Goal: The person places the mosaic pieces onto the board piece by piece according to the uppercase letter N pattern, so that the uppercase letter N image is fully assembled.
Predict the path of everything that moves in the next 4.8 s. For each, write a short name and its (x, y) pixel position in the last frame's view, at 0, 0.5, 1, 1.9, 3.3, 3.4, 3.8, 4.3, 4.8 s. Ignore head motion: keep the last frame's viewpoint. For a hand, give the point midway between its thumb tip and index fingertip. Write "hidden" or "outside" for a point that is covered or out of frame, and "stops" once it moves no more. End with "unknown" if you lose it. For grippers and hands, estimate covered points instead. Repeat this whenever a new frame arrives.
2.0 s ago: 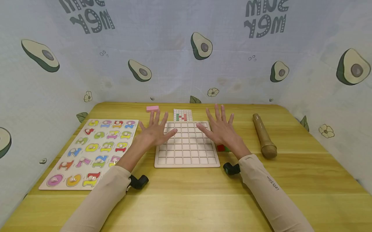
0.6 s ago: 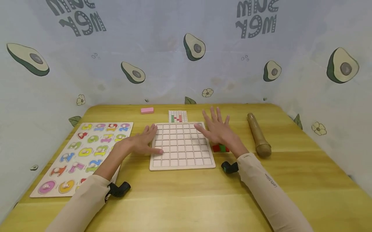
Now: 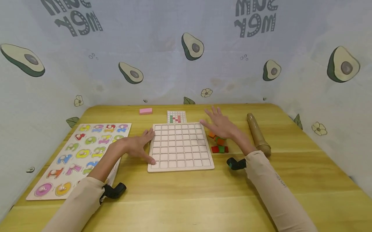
right hand: (210, 114) (215, 126) (217, 131) (219, 136) (219, 137) (219, 137) (219, 135) (219, 133) (216, 131)

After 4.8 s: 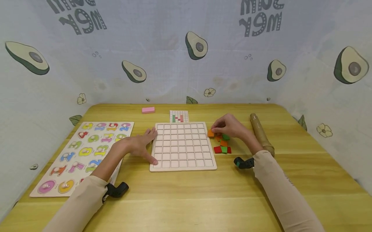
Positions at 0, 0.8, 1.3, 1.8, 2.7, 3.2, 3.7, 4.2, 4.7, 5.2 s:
orange square mosaic tile: (211, 133) (203, 134) (197, 135) (195, 135) (189, 135) stops
right hand: (218, 131) (210, 132) (204, 132) (203, 132) (197, 133) (195, 135) (195, 135) (202, 133) (216, 133) (222, 137)

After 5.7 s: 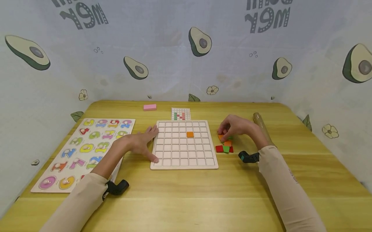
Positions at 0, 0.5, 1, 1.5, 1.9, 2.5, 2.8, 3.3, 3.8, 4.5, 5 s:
orange square mosaic tile: (221, 137) (221, 137) (221, 137) (221, 137) (220, 138) (219, 138) (219, 137) (217, 136) (214, 135) (206, 137) (200, 138)
right hand: (227, 138) (229, 138) (230, 140) (231, 140) (229, 140) (229, 140) (229, 139) (227, 135) (223, 134) (215, 135) (210, 136)

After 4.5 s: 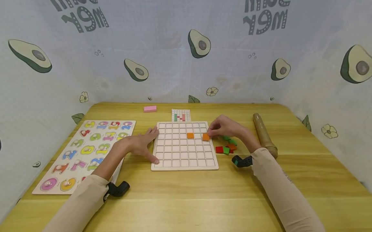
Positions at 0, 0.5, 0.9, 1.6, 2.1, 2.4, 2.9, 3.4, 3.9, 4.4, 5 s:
orange square mosaic tile: (206, 137) (200, 138) (197, 139) (192, 141) stops
right hand: (215, 136) (210, 136) (206, 137) (201, 139) (200, 140) (199, 141) (199, 142) (200, 142) (201, 141) (218, 143) (235, 144)

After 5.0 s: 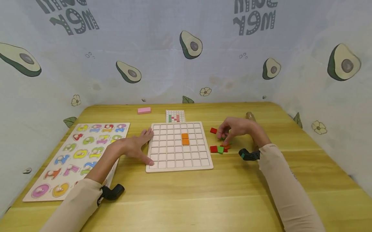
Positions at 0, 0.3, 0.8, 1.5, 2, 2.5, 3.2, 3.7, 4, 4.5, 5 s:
orange square mosaic tile: (227, 146) (225, 146) (225, 145) (222, 143) (222, 143) (221, 142) (218, 138) (212, 135) (207, 137) (200, 139) (196, 141)
right hand: (228, 142) (231, 144) (232, 145) (231, 145) (231, 144) (230, 142) (225, 138) (218, 134) (213, 135) (207, 138) (203, 140)

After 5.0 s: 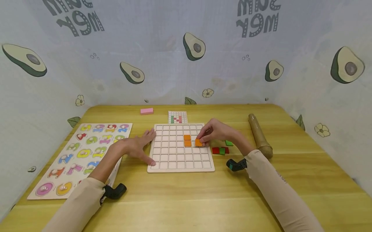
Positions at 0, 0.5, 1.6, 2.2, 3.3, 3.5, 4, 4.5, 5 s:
orange square mosaic tile: (199, 142) (194, 146) (188, 149) stops
right hand: (206, 141) (201, 145) (196, 148) (196, 149) (196, 149) (196, 148) (204, 136) (215, 130) (221, 132)

